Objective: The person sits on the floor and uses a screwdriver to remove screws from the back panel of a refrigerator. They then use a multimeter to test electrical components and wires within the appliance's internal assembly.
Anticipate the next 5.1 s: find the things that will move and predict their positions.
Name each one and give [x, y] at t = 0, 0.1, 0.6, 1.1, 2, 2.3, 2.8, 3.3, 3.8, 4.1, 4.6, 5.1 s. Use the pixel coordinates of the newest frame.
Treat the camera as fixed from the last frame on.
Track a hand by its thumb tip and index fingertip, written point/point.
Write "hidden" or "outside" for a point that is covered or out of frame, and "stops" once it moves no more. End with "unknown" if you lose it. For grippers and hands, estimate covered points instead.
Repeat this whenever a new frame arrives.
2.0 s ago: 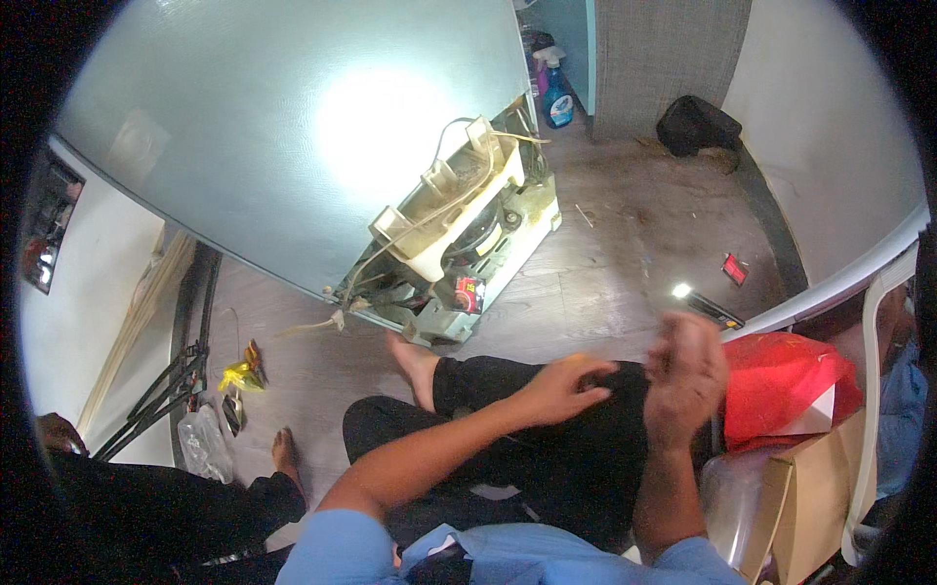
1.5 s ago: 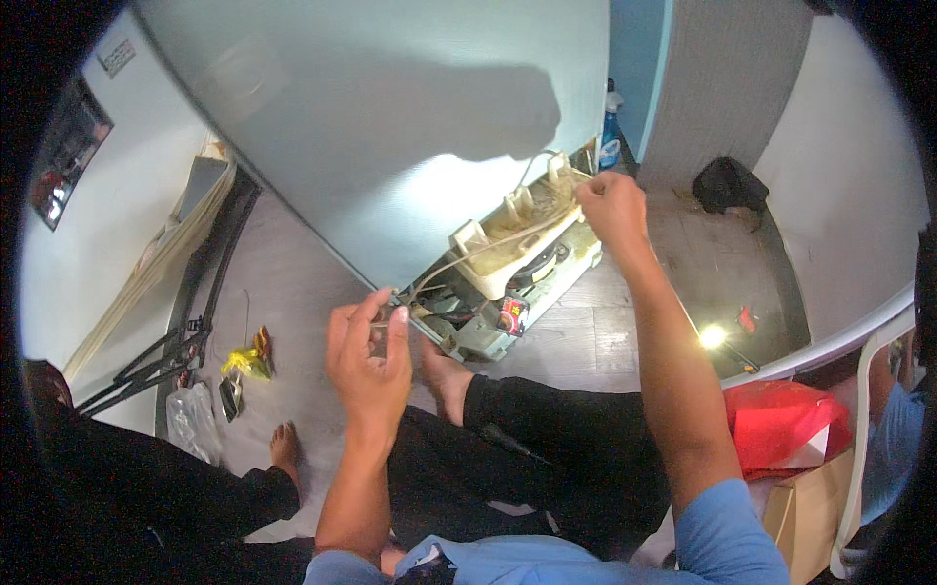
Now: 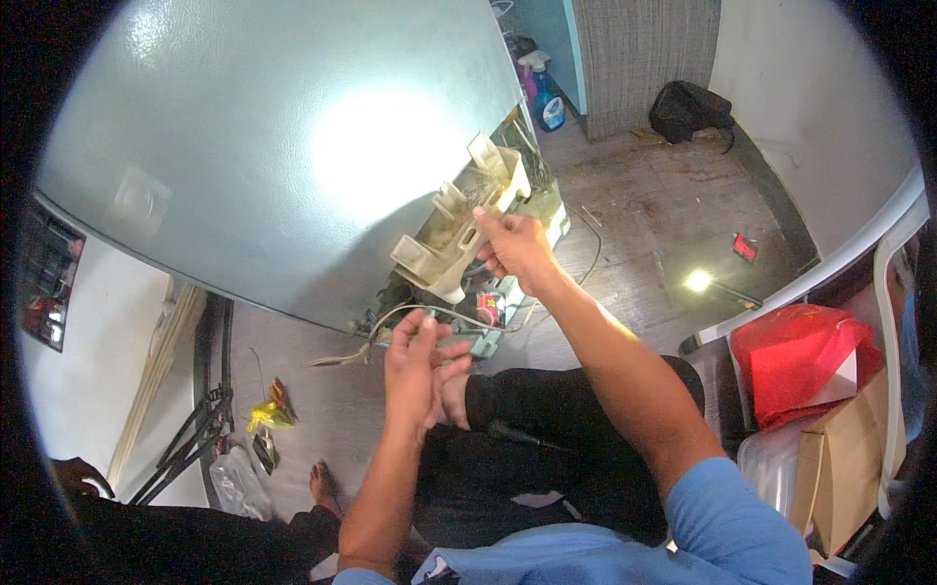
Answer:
cream plastic drip tray: [461, 222] [458, 223] [459, 215] [455, 219] [439, 237] [439, 237] [439, 237] [439, 237] [439, 237] [439, 237] [457, 225] [458, 231]
black-handled screwdriver: [515, 434] [515, 434] [515, 434] [515, 434] [495, 453] [492, 472] [451, 455] [471, 446] [489, 438] [534, 329] [494, 156] [441, 161]
left hand: [441, 330]/[439, 323] [416, 296]/[423, 298] [424, 269]/[420, 266] [429, 271]/[423, 262] [487, 472]/[476, 434] [497, 487]/[496, 460] [461, 472]/[469, 422] [476, 473]/[483, 425] [489, 461]/[498, 426] [545, 379]/[524, 342] [470, 221]/[497, 222] [486, 217]/[496, 214]
right hand: [478, 210]/[484, 241] [473, 213]/[481, 244] [476, 210]/[482, 238] [478, 207]/[485, 238] [525, 453]/[512, 437] [523, 478]/[512, 458] [493, 356]/[495, 372] [499, 362]/[497, 378] [512, 379]/[513, 391] [525, 345]/[520, 332] [517, 163]/[504, 131] [472, 157]/[444, 142]

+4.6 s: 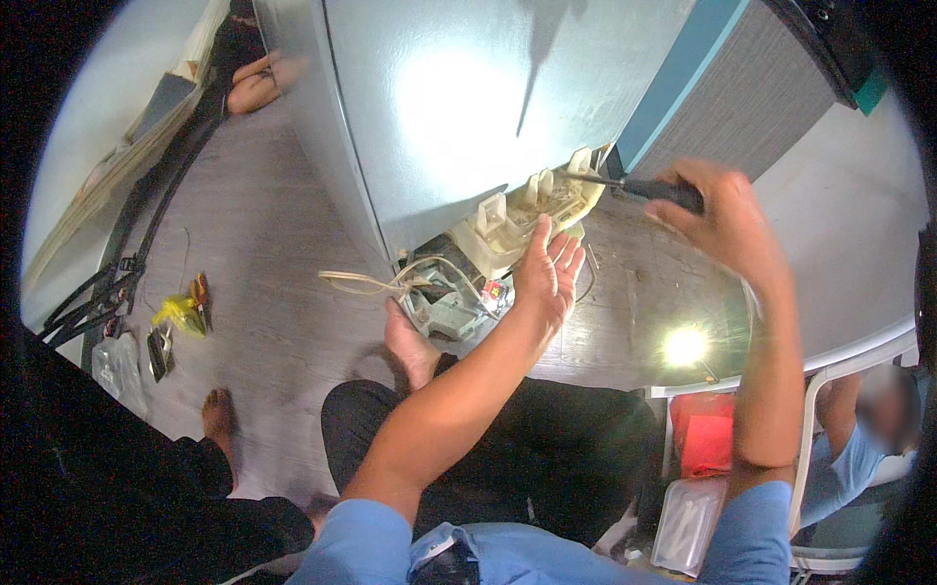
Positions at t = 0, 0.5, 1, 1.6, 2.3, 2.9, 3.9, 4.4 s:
black-handled screwdriver: [637, 187] [576, 158] [585, 145] [620, 124] [621, 122] [617, 122] [528, 161] [577, 129]
left hand: [544, 216]/[545, 228] [556, 221]/[550, 220] stops
right hand: [660, 207]/[659, 177] [610, 173]/[597, 147] [617, 157]/[597, 141] [643, 128]/[626, 104] [640, 127]/[624, 105] [634, 123]/[618, 101] [539, 161]/[542, 144] [588, 133]/[574, 108]

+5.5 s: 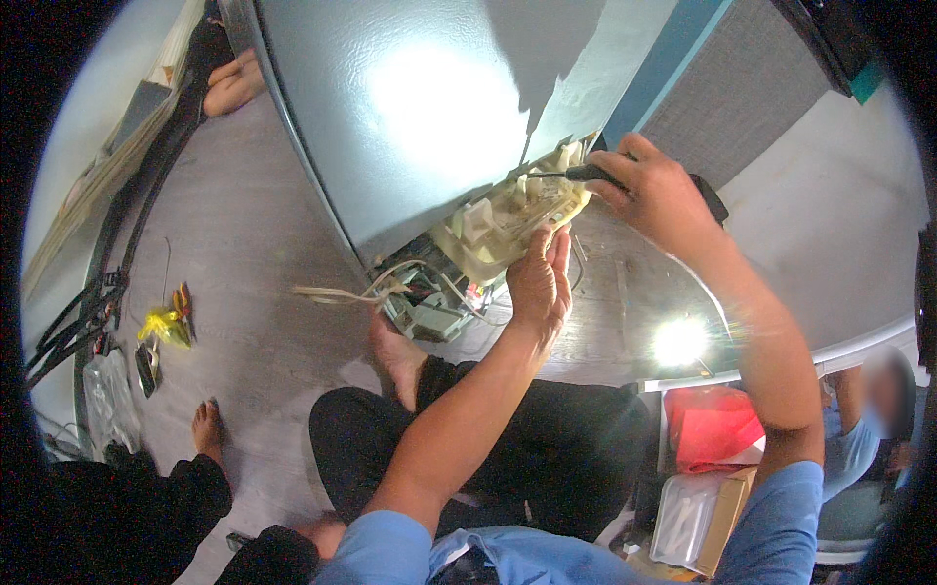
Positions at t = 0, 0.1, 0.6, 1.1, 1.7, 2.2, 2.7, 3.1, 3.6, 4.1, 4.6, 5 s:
cream plastic drip tray: [512, 218] [513, 217] [515, 213] [516, 214] [512, 219] [514, 220] [520, 223] [529, 234] [542, 269] [527, 314] [429, 359] [297, 412]
black-handled screwdriver: [577, 173] [605, 173] [586, 264] [585, 298] [573, 354] [563, 367] [556, 373] [557, 366] [552, 372] [551, 368] [554, 362] [546, 360]
left hand: [546, 227]/[534, 217] [546, 227]/[530, 218] [542, 229]/[537, 220] [542, 233]/[535, 222] [536, 237]/[536, 232] [541, 244]/[539, 236] [548, 258]/[546, 250] [559, 277]/[555, 267] [564, 325]/[560, 308] [558, 408]/[555, 379] [466, 518]/[465, 474] [457, 529]/[465, 533]
right hand: [600, 186]/[599, 162] [625, 172]/[625, 162] [597, 209]/[578, 227] [601, 238]/[571, 254] [583, 293]/[559, 305] [570, 315]/[546, 326] [566, 320]/[543, 331] [565, 318]/[544, 330] [539, 340]/[533, 347] [533, 342]/[528, 328] [543, 333]/[539, 345] [541, 330]/[538, 340]

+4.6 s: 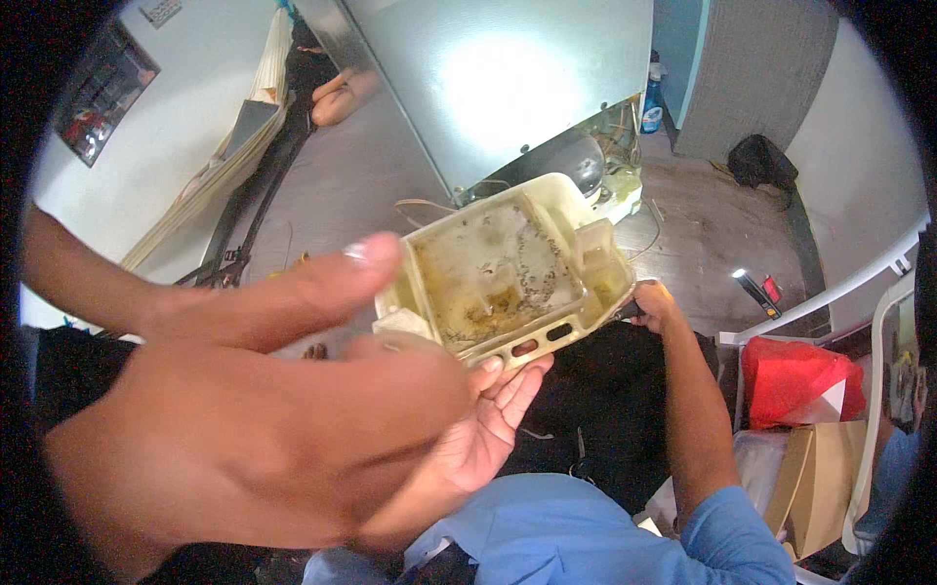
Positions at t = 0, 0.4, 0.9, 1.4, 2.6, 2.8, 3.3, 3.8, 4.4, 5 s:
cream plastic drip tray: [502, 275] [388, 305] [136, 138] [136, 138] [136, 138] [136, 138] hidden hidden hidden hidden
black-handled screwdriver: [630, 310] [621, 307] [627, 308] [637, 310] [610, 325] [604, 335] [602, 320] [582, 274] [560, 229] [544, 220]
left hand: [496, 361]/[509, 342] [494, 393]/[492, 375] [460, 314]/[459, 285] [401, 247]/[405, 236] [270, 309]/[280, 305] [386, 390]/[372, 385] [428, 370]/[420, 368] [525, 281]/[522, 271] [521, 242]/[501, 216] [524, 241]/[509, 213]
right hand: [617, 280]/[615, 294] [614, 276]/[614, 289] [618, 275]/[617, 288] [629, 277]/[629, 293] [612, 285]/[614, 301] [606, 291]/[611, 307] [609, 295]/[603, 309] [589, 288]/[587, 281] [570, 241]/[573, 224] [548, 234]/[554, 216]

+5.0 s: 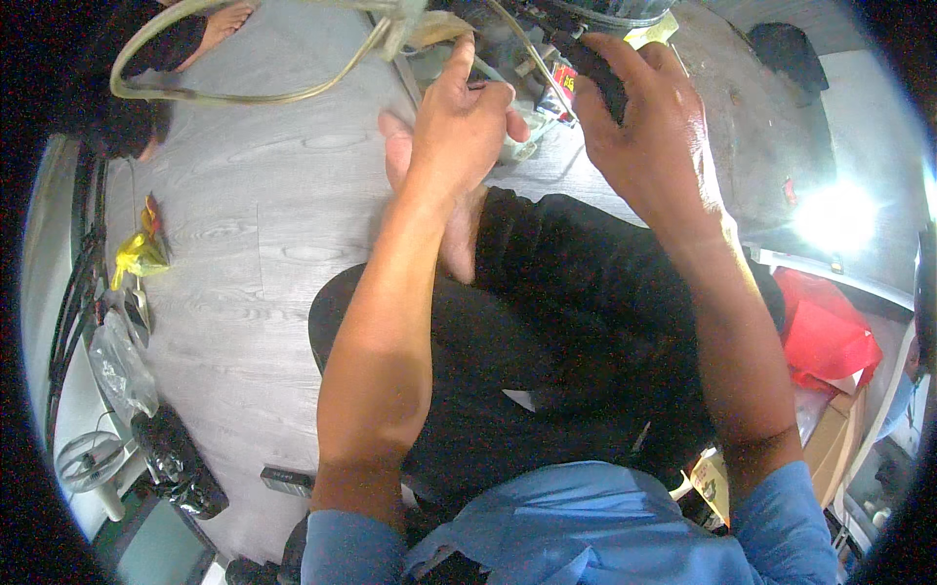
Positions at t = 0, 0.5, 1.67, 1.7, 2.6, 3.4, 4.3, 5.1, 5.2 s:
black-handled screwdriver: [574, 51] [566, 61] [595, 73] [602, 78] [603, 165] [636, 165] [611, 204] [621, 204] [620, 204]
beige power cord: [392, 18] [392, 18] [392, 18] [392, 18] [392, 18] [400, 22] [423, 6] [431, 11] [430, 10]
left hand: [510, 87]/[465, 35] [506, 89]/[463, 43] [494, 115]/[428, 48] [493, 116]/[428, 48] [440, 54]/[444, 63] [437, 64]/[433, 72] [349, 66]/[396, 23] [401, 90]/[360, 69] [396, 81]/[356, 70]
right hand: [586, 81]/[594, 46] [576, 86]/[583, 65] [619, 89]/[608, 102] [637, 100]/[622, 116] [636, 178]/[620, 183] [666, 183]/[643, 171] [646, 212]/[626, 205] [647, 219]/[628, 207] [645, 221]/[626, 210]

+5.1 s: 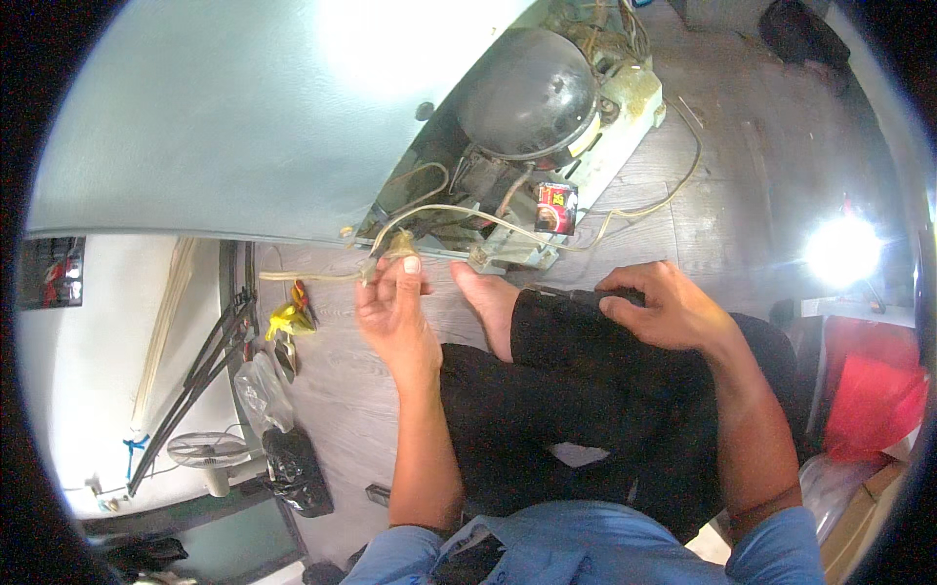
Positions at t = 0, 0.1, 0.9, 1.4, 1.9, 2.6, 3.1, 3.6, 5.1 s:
black-handled screwdriver: [593, 297] [590, 298] [581, 299] [602, 259] [597, 264] [617, 257] [619, 245] [608, 350] [601, 305]
small red and black packet: [555, 208] [555, 208] [555, 208] [555, 208] [555, 208] [555, 208] [555, 208] [555, 208] [369, 421]
small red and black packet: hidden hidden hidden hidden hidden [482, 225] [490, 249] [498, 274] [364, 414]
left hand: [412, 264]/[394, 250] [411, 256]/[393, 251] [437, 273]/[422, 261] [479, 215]/[456, 194] [463, 211]/[451, 187] [527, 273]/[525, 274] [493, 231]/[489, 218] [490, 271]/[489, 265] [369, 418]/[368, 420]
right hand: [610, 307]/[607, 296] [607, 309]/[604, 299] [600, 303]/[599, 291] [622, 261]/[617, 260] [619, 267]/[616, 269] [634, 260]/[628, 255] [643, 249]/[646, 235] [581, 293]/[565, 292] [590, 256]/[582, 249]

